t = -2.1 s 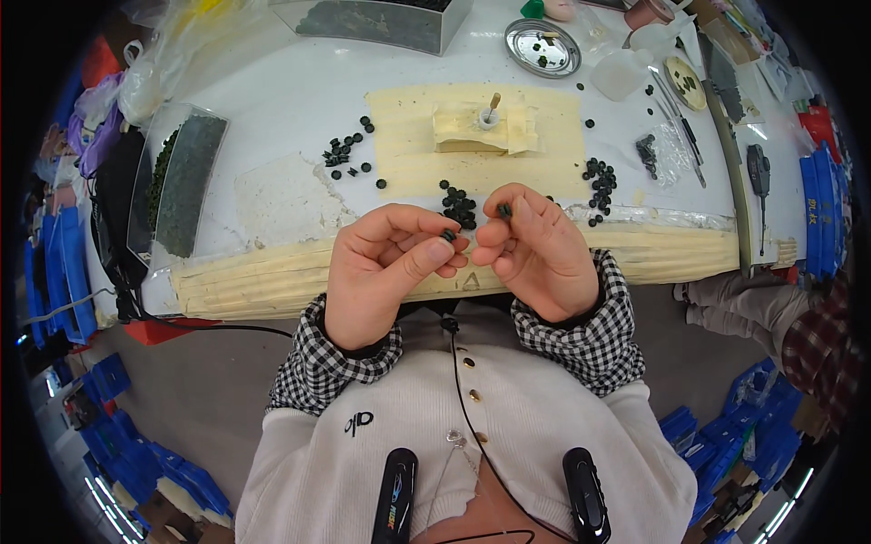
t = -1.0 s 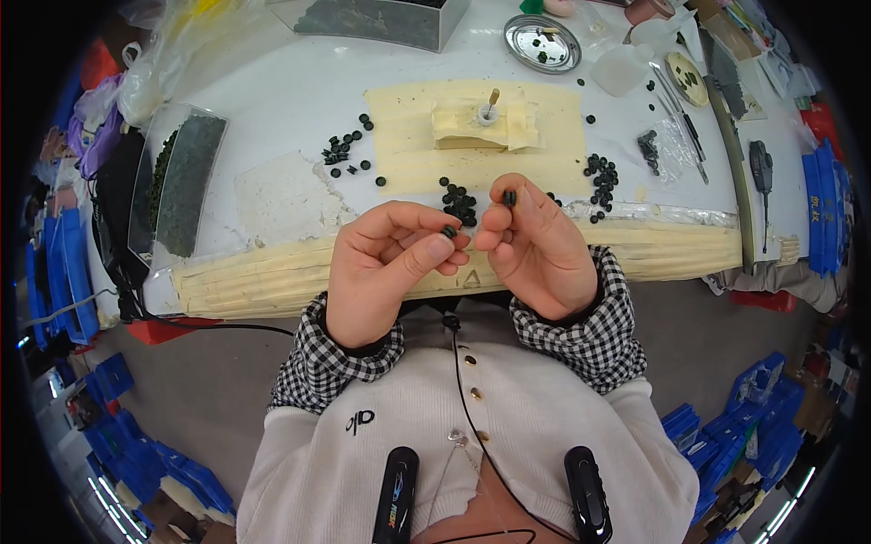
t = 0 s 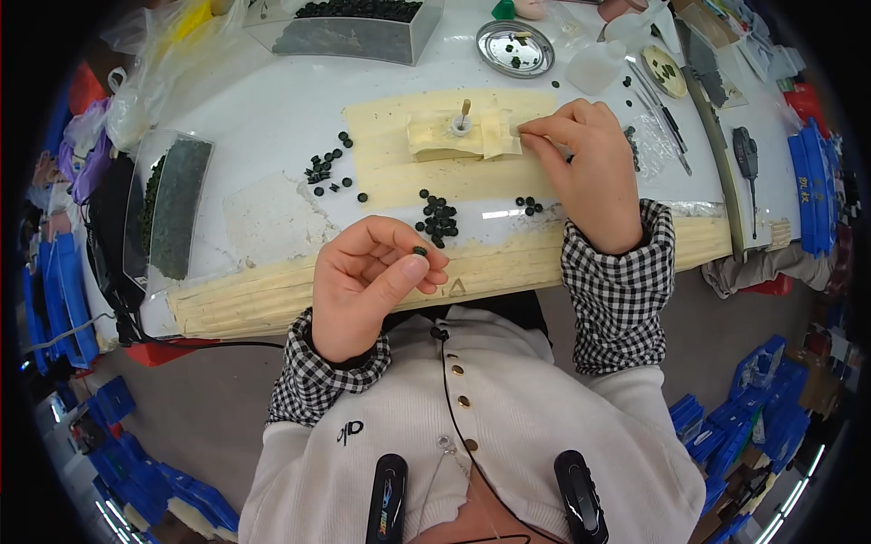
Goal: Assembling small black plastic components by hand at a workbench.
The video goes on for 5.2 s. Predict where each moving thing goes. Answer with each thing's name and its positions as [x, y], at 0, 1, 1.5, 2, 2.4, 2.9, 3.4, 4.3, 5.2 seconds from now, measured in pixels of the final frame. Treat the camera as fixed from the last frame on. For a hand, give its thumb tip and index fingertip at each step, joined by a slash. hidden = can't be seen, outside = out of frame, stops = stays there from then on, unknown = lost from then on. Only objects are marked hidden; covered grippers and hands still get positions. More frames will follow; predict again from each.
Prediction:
small black round plastic component: [419, 252] [342, 198] stops
small black round plastic component: [511, 174] [521, 133] stops
small black round plastic component: [335, 188] [331, 177] [430, 241] [429, 241] [426, 242] [423, 244] [376, 225] [392, 242] [398, 247]
small black plastic disc: [561, 130] [559, 148] [438, 239] [435, 240] [434, 240] [433, 243] [510, 200] hidden hidden
left hand: [416, 259]/[418, 248] [337, 217]/[330, 191] [414, 240]/[436, 232] [416, 238]/[437, 230] [409, 241]/[431, 233] [414, 245]/[428, 232] [379, 239]/[367, 210] [394, 256]/[383, 235] [400, 264]/[390, 239]
right hand: [538, 139]/[536, 126] [565, 166]/[559, 144] [460, 248]/[436, 219] [453, 255]/[436, 223] [448, 255]/[438, 224] [452, 251]/[441, 225] [523, 210]/[523, 193] unknown

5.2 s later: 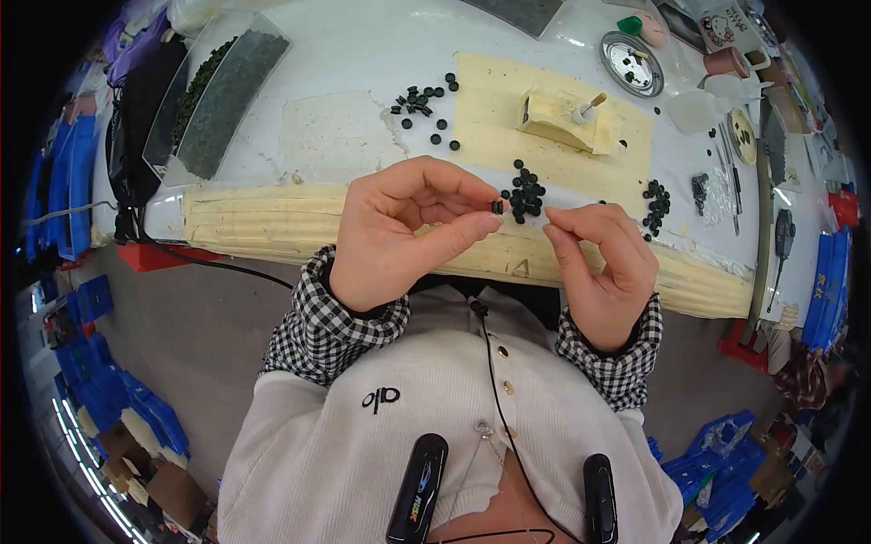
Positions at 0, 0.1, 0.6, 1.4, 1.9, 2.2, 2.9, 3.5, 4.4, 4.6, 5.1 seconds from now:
small black round plastic component: [497, 207] [498, 207] [431, 147] stops
small black plastic disc: hidden hidden hidden hidden [557, 215] [560, 209] [555, 209] [535, 211] [530, 203] [529, 202] hidden
left hand: [480, 225]/[480, 196] [480, 223]/[479, 196] [426, 159]/[435, 142] [492, 199]/[496, 188] [506, 206]/[515, 190] [509, 212]/[522, 195] [507, 210]/[518, 192] [513, 226]/[518, 203] [510, 220]/[513, 184] [508, 219]/[512, 190] [507, 217]/[514, 198]

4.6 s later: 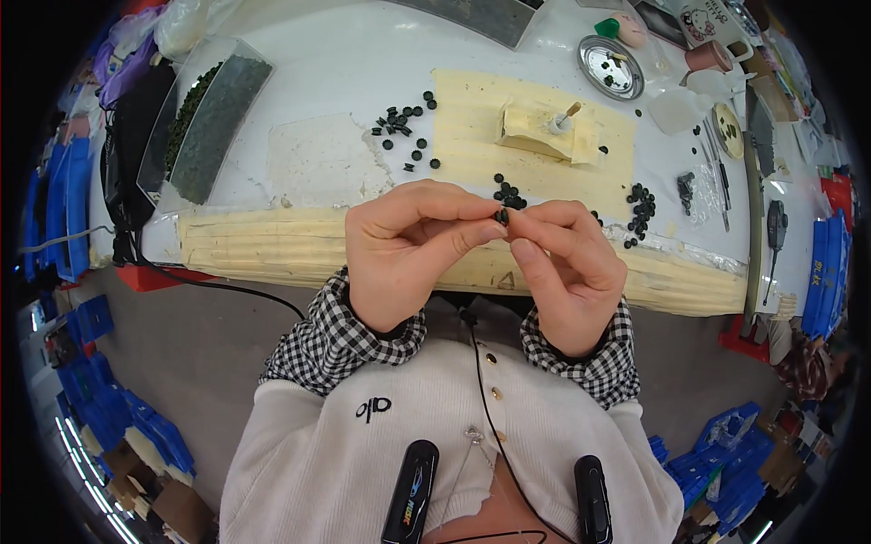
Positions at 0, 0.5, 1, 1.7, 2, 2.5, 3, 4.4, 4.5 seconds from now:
right hand: [517, 248]/[513, 216] [509, 254]/[505, 224] [513, 257]/[505, 229] [517, 256]/[510, 224] [521, 243]/[514, 215] [520, 230]/[524, 219] stops

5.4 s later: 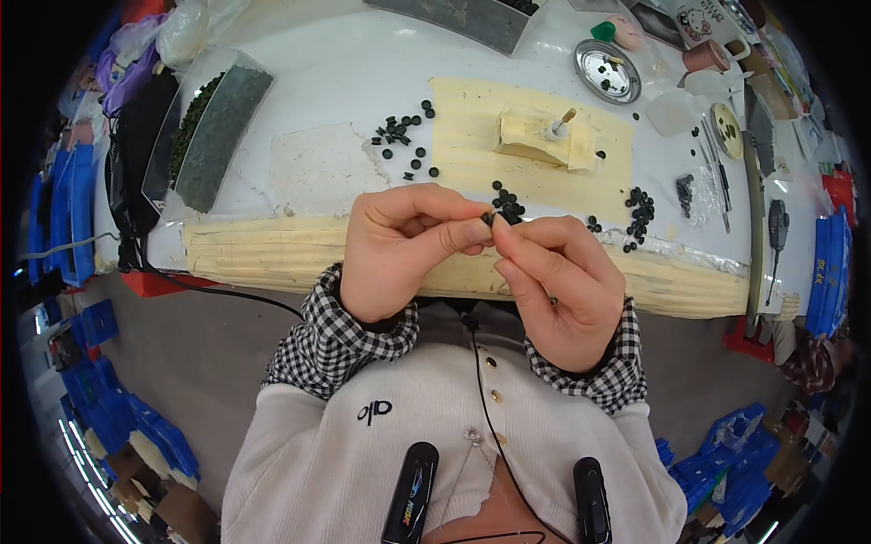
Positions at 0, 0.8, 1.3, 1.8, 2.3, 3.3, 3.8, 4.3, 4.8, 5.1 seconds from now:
right hand: [506, 262]/[500, 225] [512, 247]/[521, 227] [509, 246]/[512, 224] [508, 245]/[506, 212] [501, 256]/[497, 221] [511, 253]/[505, 216] [507, 254]/[500, 218] [509, 254]/[503, 218] [503, 260]/[495, 225] [503, 260]/[494, 225]

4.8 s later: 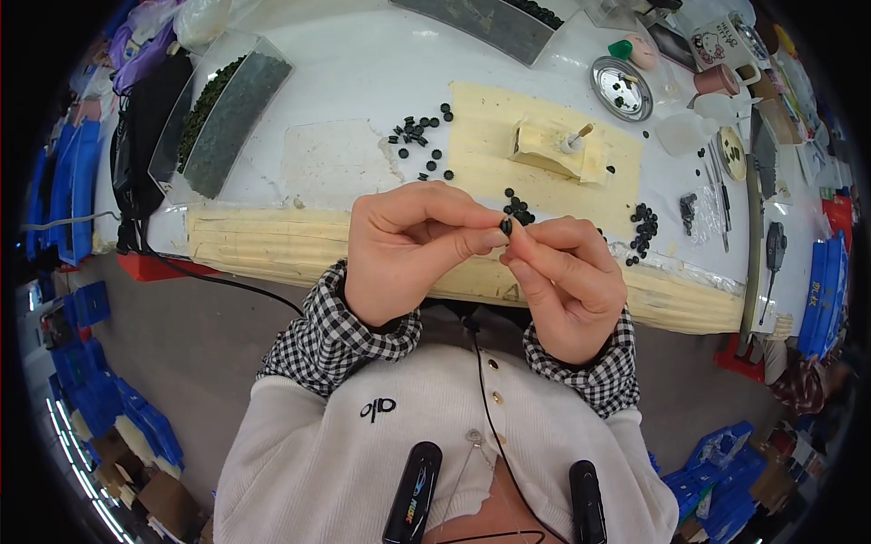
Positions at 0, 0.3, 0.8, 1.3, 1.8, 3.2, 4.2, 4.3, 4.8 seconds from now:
small black round plastic component: [505, 226] [504, 227] [506, 222] [505, 220] [481, 207] [489, 214] [478, 196] [476, 195] [483, 198]
thin wooden-handled applicator: [581, 135] [581, 135] [581, 135] [581, 135] [581, 135] [535, 205] [578, 140] stops
left hand: [487, 241]/[494, 220] [483, 238]/[493, 220] [485, 235]/[494, 212] [487, 235]/[493, 209] [459, 210]/[483, 194] [464, 213]/[491, 203] [466, 208]/[468, 185] [464, 211]/[467, 184] [466, 217]/[468, 192]
right hand: [513, 265]/[510, 230] [513, 265]/[509, 231] [517, 263]/[514, 224] [516, 260]/[514, 220] [607, 147]/[616, 130] [555, 190]/[556, 183] [593, 134]/[607, 132] [591, 135]/[605, 125] [511, 245]/[504, 201]

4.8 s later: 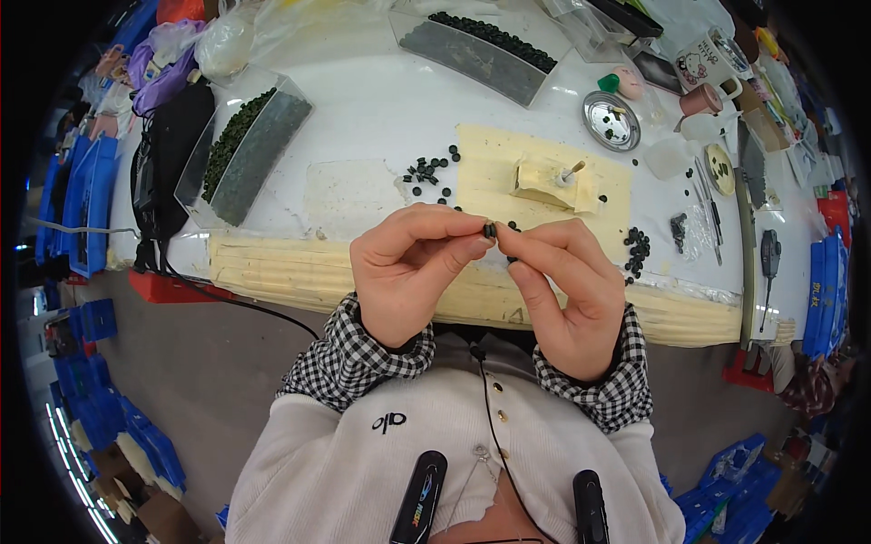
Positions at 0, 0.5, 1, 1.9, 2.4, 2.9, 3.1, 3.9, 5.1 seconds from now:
small black round plastic component: [489, 230] [493, 233] [493, 234] [431, 231] [431, 231] hidden hidden hidden hidden
small black plastic disc: hidden hidden hidden hidden [587, 251] [554, 260] [539, 264] [527, 260] [522, 262]
left hand: [475, 247]/[477, 224] [474, 250]/[483, 227] [477, 250]/[483, 228] [497, 279]/[497, 265] [514, 286]/[514, 275] [503, 275]/[511, 254] [495, 272]/[504, 250] [506, 280]/[507, 258] [504, 284]/[501, 261]
right hand: [515, 269]/[507, 231] [518, 270]/[507, 231] [518, 270]/[512, 228] [594, 259]/[601, 250] [594, 267]/[600, 258] [544, 279]/[541, 258] [539, 277]/[538, 255] [530, 274]/[530, 252] [531, 288]/[522, 266]

